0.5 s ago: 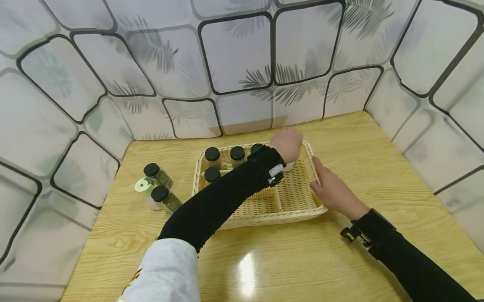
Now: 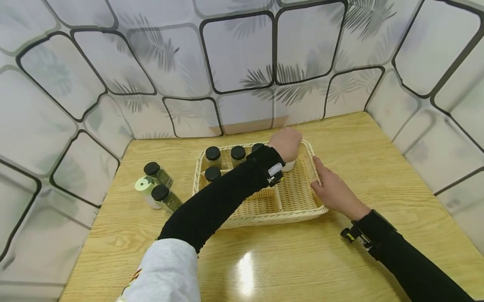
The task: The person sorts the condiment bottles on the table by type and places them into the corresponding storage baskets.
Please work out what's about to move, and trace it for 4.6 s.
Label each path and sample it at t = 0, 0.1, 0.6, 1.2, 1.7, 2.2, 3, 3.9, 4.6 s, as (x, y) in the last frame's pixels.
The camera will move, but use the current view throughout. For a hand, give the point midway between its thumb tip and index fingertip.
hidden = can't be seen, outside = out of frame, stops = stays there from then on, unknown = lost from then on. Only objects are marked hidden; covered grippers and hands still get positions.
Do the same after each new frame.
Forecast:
left hand: (293, 147) (293, 146) (293, 145) (293, 148) (293, 149) (292, 146) (253, 135) (174, 151) (138, 169)

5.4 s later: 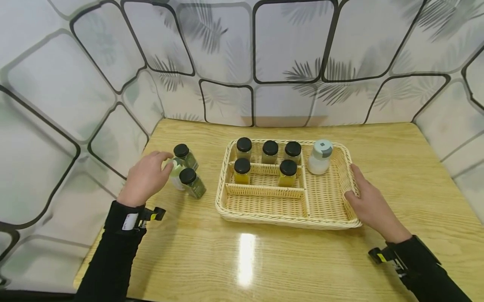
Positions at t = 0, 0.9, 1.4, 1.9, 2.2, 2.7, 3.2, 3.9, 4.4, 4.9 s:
white shaker with green lid: (178, 173) (176, 171) (175, 172) (169, 165) (168, 158) (183, 148) (222, 139) (290, 146) (321, 155) (339, 166)
left hand: (173, 160) (179, 163) (177, 163) (169, 154) (168, 147) (183, 134) (225, 125) (297, 135) (327, 146) (344, 158)

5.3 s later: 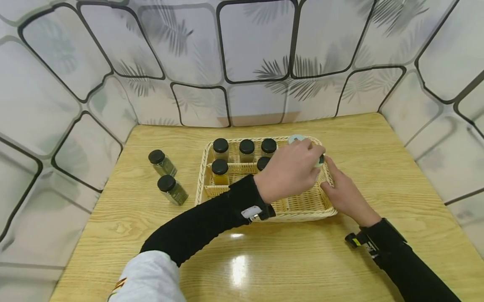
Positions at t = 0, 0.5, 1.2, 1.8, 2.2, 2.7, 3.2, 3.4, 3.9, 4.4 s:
white shaker with green lid: (318, 168) (317, 176) (314, 183) (311, 185) (311, 185) (309, 183) (305, 183) stops
left hand: (318, 159) (317, 167) (313, 175) (313, 174) (314, 173) (312, 172) (293, 163) (279, 158) (227, 144) (187, 148)

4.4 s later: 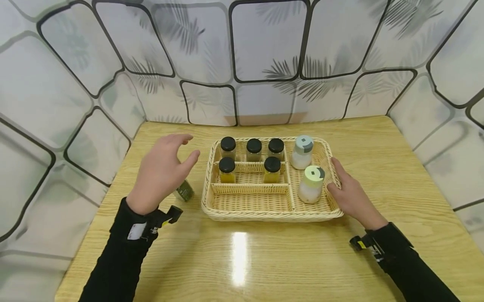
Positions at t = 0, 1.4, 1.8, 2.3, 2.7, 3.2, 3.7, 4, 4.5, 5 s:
black-lidded jar of green spice: (182, 190) (180, 185) (181, 185) (179, 186) (177, 181) (177, 174) (194, 169) (214, 168) (249, 173) (269, 175)
left hand: (196, 146) (181, 177) (181, 176) (179, 177) (178, 173) (176, 165) (195, 158) (217, 158) (252, 164) (274, 172)

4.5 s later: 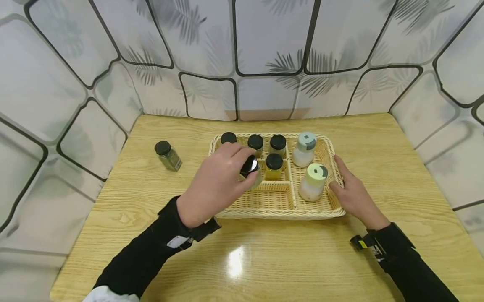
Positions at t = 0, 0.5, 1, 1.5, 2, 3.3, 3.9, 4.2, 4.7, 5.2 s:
black-lidded jar of green spice: (252, 171) (272, 174) (279, 181) (281, 188) (281, 193) (279, 192) (275, 194) stops
left hand: (255, 162) (277, 171) (282, 179) (282, 187) (281, 191) (284, 188) (255, 163) (235, 156) (208, 147) (188, 143)

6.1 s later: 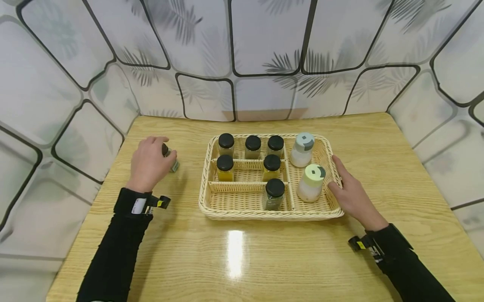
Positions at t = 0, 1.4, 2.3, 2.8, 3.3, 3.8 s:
black-lidded jar of green spice: (169, 158) (171, 157) (177, 154) (189, 160) (203, 169) (216, 179)
left hand: (171, 146) (169, 147) (178, 141) (191, 149) (208, 161) (223, 172)

